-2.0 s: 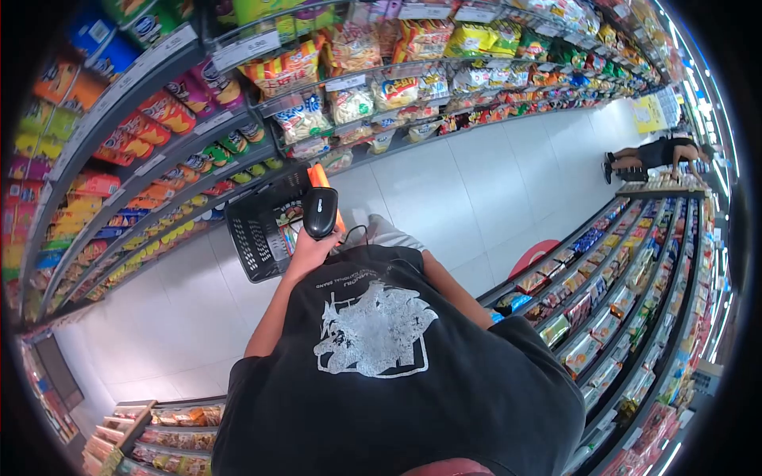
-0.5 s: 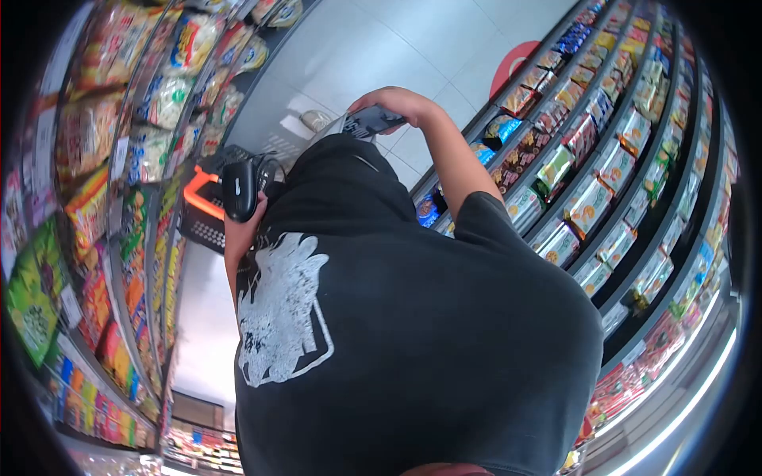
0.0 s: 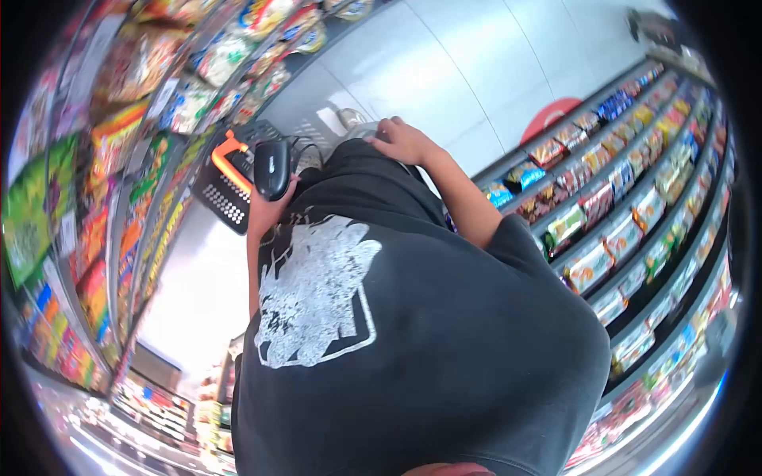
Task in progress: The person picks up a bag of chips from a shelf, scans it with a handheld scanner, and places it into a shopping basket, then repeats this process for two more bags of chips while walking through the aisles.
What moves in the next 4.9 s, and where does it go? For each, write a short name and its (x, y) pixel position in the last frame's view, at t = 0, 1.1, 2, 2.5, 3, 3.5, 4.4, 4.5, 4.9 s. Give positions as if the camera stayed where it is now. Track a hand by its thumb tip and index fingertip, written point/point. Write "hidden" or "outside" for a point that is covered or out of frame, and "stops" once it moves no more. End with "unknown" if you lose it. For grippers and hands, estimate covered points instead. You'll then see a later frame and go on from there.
black handheld barcode scanner: (272, 168) (193, 286) (281, 215) (455, 202) (510, 194) (557, 72) outside stops
black shopping basket with orange handle: (236, 176) (246, 177) (282, 114) (282, 114) (296, 103) (297, 107) (358, 49) (377, 39) outside
left hand: (293, 182)/(293, 178) (207, 291)/(204, 281) (290, 240)/(289, 222) (343, 139)/(327, 121) (338, 52)/(346, 59) (350, 43)/(355, 50) outside/(430, 8) outside/(448, 2) outside
right hand: (372, 142)/(382, 133) (235, 172)/(237, 170) (280, 245)/(280, 201) (434, 226)/(445, 204) (490, 206)/(497, 199) (550, 86)/(553, 70) (609, 1)/outside stops

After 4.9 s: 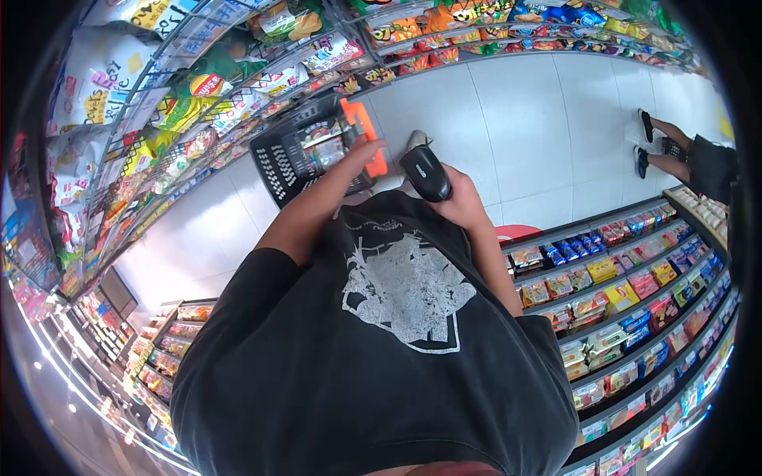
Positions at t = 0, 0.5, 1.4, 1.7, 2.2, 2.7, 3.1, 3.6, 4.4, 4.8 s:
black handheld barcode scanner: (425, 174) (409, 183) (363, 188) (352, 186) (355, 187) (398, 181) (407, 187) (392, 186) (394, 188) (303, 166)
black shopping basket with orange handle: (307, 151) (360, 127) stops
left hand: (386, 142)/(379, 141) (371, 168)/(368, 170) (345, 210)/(346, 207) (331, 217)/(329, 215) (279, 170)/(280, 169) (214, 84)/(188, 67) (220, 80)/(204, 66) (223, 78)/(203, 66) (334, 202)/(338, 181) (323, 185)/(327, 165)
right hand: (428, 196)/(427, 170) (397, 205)/(406, 187) (357, 211)/(363, 191) (345, 206)/(352, 189) (344, 208)/(352, 197) (380, 200)/(388, 190) (387, 202)/(397, 192) (376, 204)/(386, 190) (375, 210)/(390, 185) (312, 223)/(305, 182)

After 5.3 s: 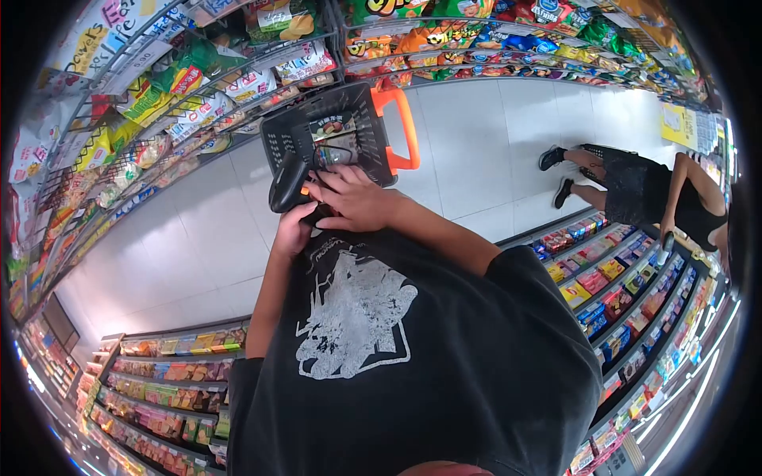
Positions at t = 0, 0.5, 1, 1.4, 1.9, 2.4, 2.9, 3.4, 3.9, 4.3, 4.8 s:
black handheld barcode scanner: (288, 182) (312, 183) (280, 198) (267, 232) (239, 239) (234, 230) (312, 171) (449, 140) (529, 145) (565, 110) (608, 147)
black shopping basket with orange handle: (330, 136) (330, 136) (330, 136) (311, 151) (277, 161) (242, 180) (285, 173) (293, 169) (274, 157) (281, 140) (339, 138)
left hand: (312, 206)/(315, 198) (342, 202)/(345, 195) (310, 215)/(311, 207) (291, 246)/(291, 238) (260, 252)/(259, 243) (257, 240)/(256, 236) (321, 206)/(314, 194) (287, 150)/(290, 158) (290, 149)/(293, 159) (297, 136)/(300, 145) (346, 120)/(347, 128)
right hand: (323, 222)/(309, 181) (343, 205)/(337, 171) (416, 119)/(423, 117) (379, 123)/(383, 136) (329, 142)/(337, 150) (273, 186)/(284, 161) (335, 225)/(315, 182) (441, 176)/(440, 150) (508, 162)/(512, 147) (548, 118)/(549, 108) (602, 157)/(604, 153)

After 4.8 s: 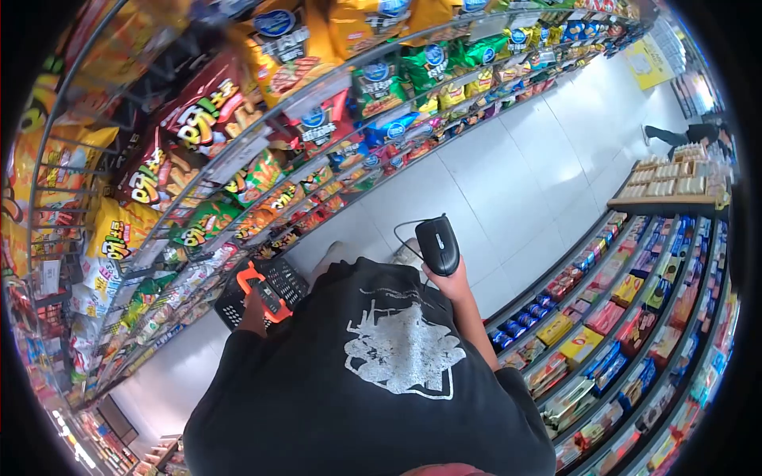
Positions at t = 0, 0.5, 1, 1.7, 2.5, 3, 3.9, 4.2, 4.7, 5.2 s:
black handheld barcode scanner: (437, 245) (518, 246) (583, 180) (600, 110) (592, 111) (587, 133) (592, 143) (599, 133) (585, 102) (610, 154)
black shopping basket with orange handle: (260, 297) (308, 263) (377, 210) (458, 159) (509, 133) (565, 122) stops
shiny green chip bag with blue logo: (431, 63) (431, 63) (431, 63) (431, 63) (431, 63) (431, 63) (485, 63) (505, 130) (526, 145) (532, 129)
left hand: (258, 284)/(264, 287) (312, 252)/(314, 257) (378, 195)/(375, 205) (460, 150)/(455, 163) (535, 127)/(516, 119) (525, 84)/(518, 76) (534, 69)/(539, 53) (552, 123)/(542, 117) (560, 141)/(550, 138) (583, 137)/(558, 117)
right hand: (423, 267)/(429, 258) (503, 261)/(507, 255) (576, 190)/(577, 187) (603, 122)/(603, 121) (598, 126)/(596, 121) (591, 149)/(588, 144) (593, 158)/(591, 156) (599, 150)/(595, 143) (581, 125)/(576, 110) (591, 153)/(591, 142)

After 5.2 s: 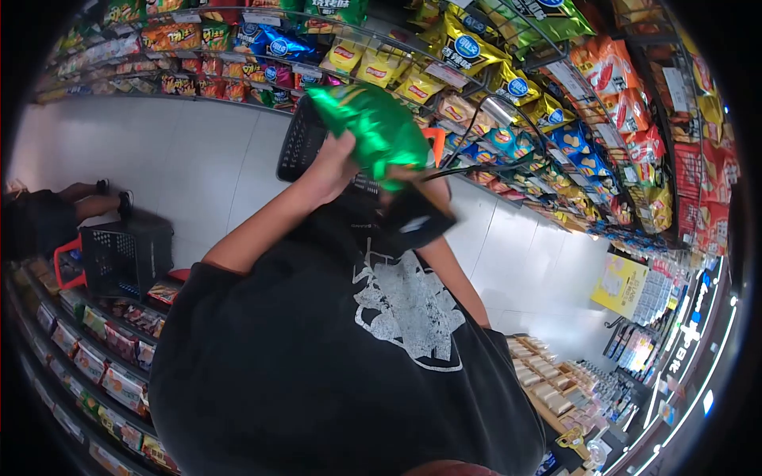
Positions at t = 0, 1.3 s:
black handheld barcode scanner: (417, 221) (435, 214)
shiny green chip bag with blue logo: (373, 131) (410, 31)
left hand: (350, 125)/(368, 101) (415, 54)/(399, 35)
right hand: (384, 188)/(395, 175) (411, 234)/(420, 223)

